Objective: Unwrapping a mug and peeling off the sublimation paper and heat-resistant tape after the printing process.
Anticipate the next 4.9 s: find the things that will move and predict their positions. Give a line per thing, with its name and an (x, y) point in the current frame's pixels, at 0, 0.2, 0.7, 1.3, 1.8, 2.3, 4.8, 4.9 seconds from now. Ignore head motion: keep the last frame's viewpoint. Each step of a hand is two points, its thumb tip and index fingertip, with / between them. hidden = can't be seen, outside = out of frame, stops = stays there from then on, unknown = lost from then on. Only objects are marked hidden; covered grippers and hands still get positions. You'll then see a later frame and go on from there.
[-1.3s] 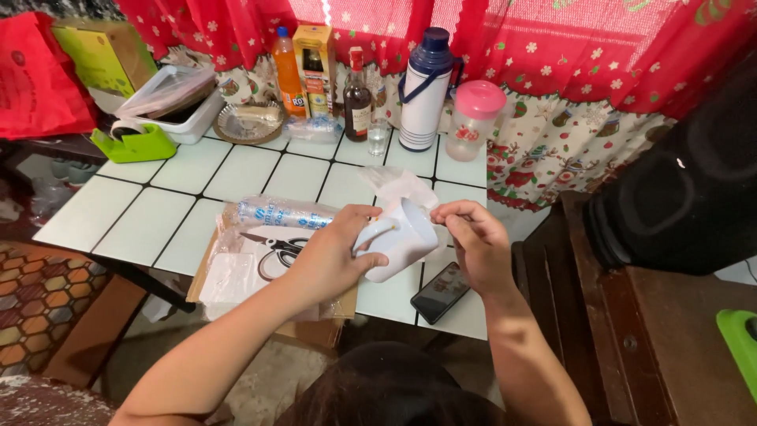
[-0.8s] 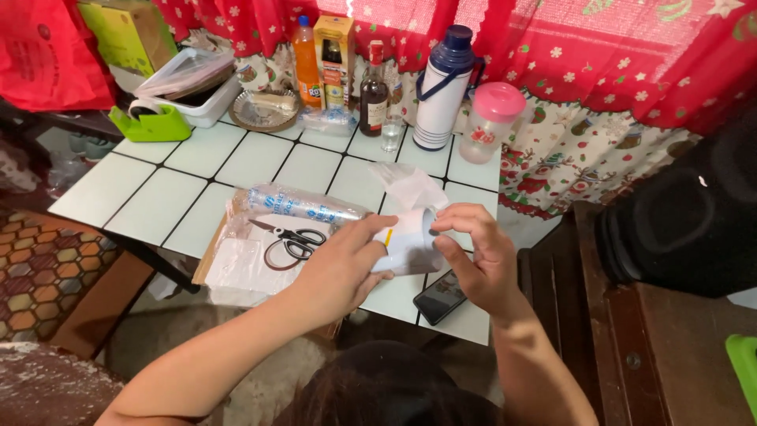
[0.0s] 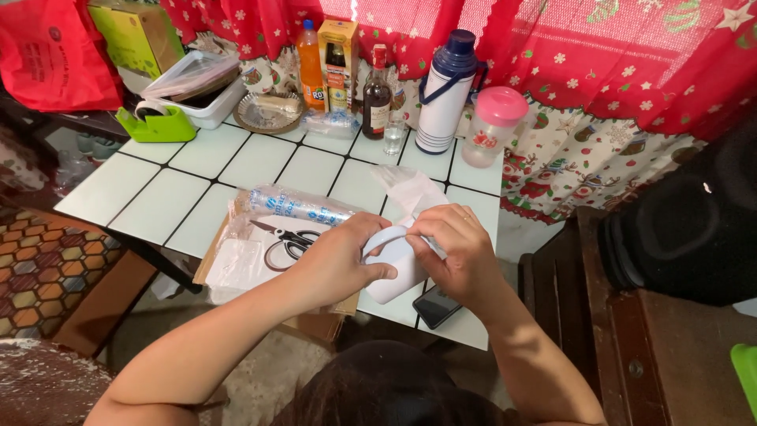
white mug wrapped in sublimation paper: (396, 263) (397, 261) (396, 251) (398, 261) (407, 262) (427, 218) (583, 325) (604, 346)
left hand: (395, 270)/(381, 249) (394, 265)/(384, 243) (395, 250)/(377, 238) (397, 262)/(380, 246) (405, 267)/(392, 240) (419, 250)/(388, 248) (574, 312)/(581, 303) (595, 330)/(598, 325)
right hand: (409, 236)/(411, 237) (410, 237)/(413, 236) (420, 236)/(420, 238) (400, 250)/(411, 251) (409, 231)/(426, 233) (414, 249)/(470, 170) outside outside

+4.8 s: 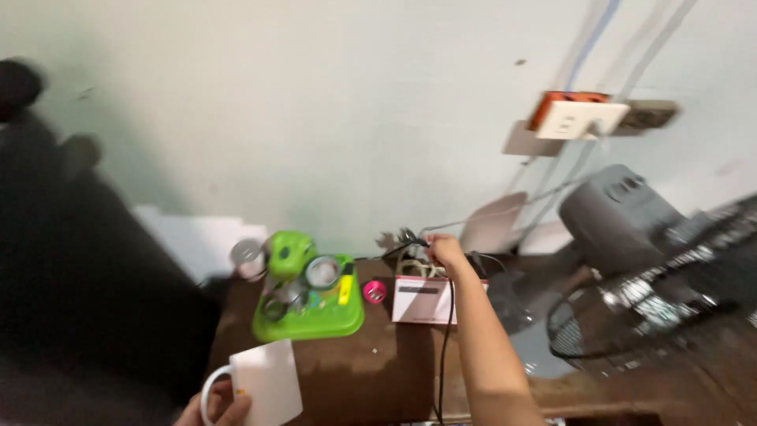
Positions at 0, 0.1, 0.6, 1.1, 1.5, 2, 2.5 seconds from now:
white mug wrapped in sublimation paper: (263, 383) (284, 365) (336, 352) (340, 349) (347, 349) (303, 362) (351, 401)
black power cord with plug: (410, 239) (432, 221) (558, 147) (568, 135) (541, 135) (580, 127) (580, 127)
left hand: (247, 399)/(235, 386) (267, 376)/(261, 369) (318, 361)/(317, 347) (320, 358)/(319, 344) (330, 354)/(326, 342) (288, 384)/(276, 366) outside/(323, 401)
right hand: (428, 252)/(422, 240) (445, 256)/(441, 238) (552, 158)/(544, 158) (556, 138)/(546, 140) (548, 129)/(539, 129) outside/(547, 424) unknown

